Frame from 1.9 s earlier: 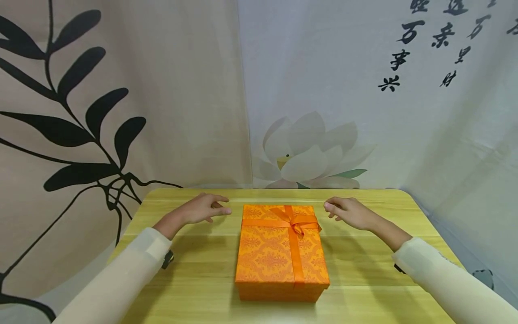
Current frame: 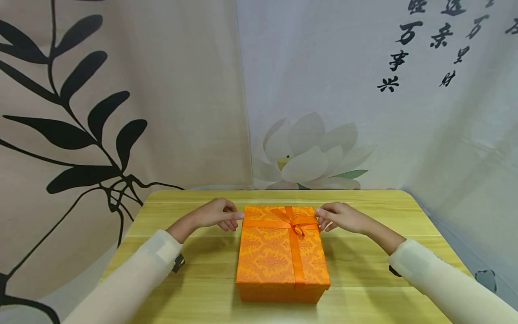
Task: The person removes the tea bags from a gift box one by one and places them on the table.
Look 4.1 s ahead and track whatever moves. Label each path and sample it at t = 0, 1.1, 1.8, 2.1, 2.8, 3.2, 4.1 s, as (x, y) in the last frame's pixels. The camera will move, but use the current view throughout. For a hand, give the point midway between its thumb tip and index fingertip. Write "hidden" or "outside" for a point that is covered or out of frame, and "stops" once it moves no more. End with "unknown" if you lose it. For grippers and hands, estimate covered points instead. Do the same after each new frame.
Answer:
orange gift box lid with ribbon: (282, 245) (283, 244) (282, 245) (281, 244) (280, 237) (280, 233) (262, 228)
left hand: (237, 218) (241, 222) (241, 222) (240, 220) (240, 214) (239, 210) (220, 203)
right hand: (311, 215) (307, 220) (307, 220) (307, 219) (309, 213) (309, 209) (292, 204)

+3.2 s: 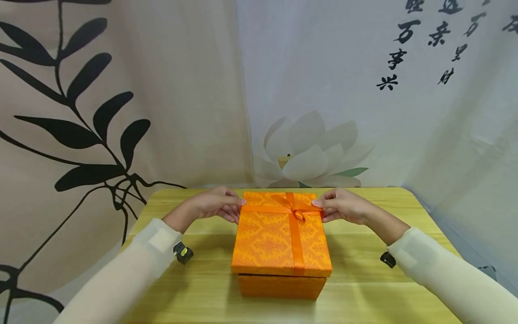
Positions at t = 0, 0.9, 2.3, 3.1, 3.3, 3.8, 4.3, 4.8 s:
orange gift box lid with ribbon: (281, 230) (263, 225) (213, 224) (190, 225) (185, 225) (182, 230) (180, 238) (182, 242)
left hand: (241, 207) (222, 201) (178, 199) (159, 200) (155, 201) (153, 205) (152, 214) (153, 219)
right hand: (309, 206) (293, 201) (248, 200) (229, 201) (225, 201) (217, 207) (214, 210) (212, 205)

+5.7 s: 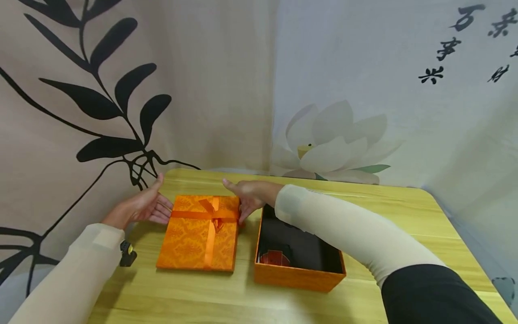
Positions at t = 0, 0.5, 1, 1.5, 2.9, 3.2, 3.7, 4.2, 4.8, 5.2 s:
left hand: (165, 193) (168, 193) (170, 193) (169, 191) (202, 174) (213, 175) (229, 180) (241, 183) (258, 186) (265, 193)
right hand: (223, 184) (219, 188) (218, 191) (217, 189) (245, 173) (267, 165) (297, 162) (315, 163) (329, 167) (329, 170)

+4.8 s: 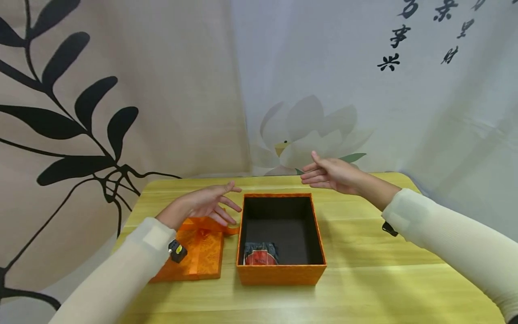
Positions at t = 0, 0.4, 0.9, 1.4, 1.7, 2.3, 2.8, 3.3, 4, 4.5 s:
red and black tea bag: (260, 257) (260, 257) (260, 257) (260, 257) (260, 257) (260, 257) (260, 257) (260, 257) (263, 251) (264, 237)
left hand: (235, 188) (243, 194) stops
right hand: (302, 162) (302, 165) (282, 181) (266, 204) (263, 208) (260, 218) (260, 229) (262, 240) (266, 233) (270, 216)

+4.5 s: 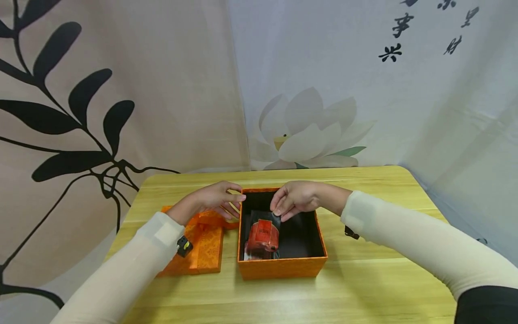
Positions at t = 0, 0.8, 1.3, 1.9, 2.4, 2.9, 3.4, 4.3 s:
red and black tea bag: (264, 232) (321, 186) (350, 191) (350, 205) stops
right hand: (269, 211) (327, 172) (351, 177) (347, 191) (346, 194) (347, 191) (345, 182) (322, 178)

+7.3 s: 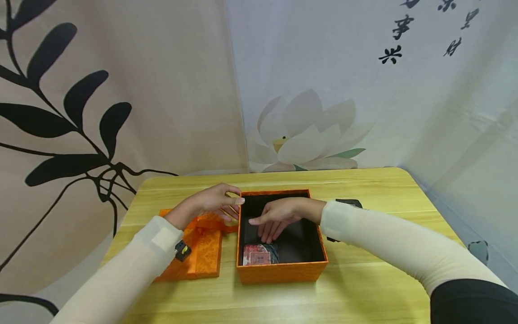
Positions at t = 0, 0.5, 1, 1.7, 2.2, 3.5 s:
pink and black tea bag: (261, 255) (261, 255) (261, 255) (262, 254) (262, 249) (329, 202)
right hand: (251, 229) (248, 227) (254, 240) (257, 244) (257, 235) (323, 187)

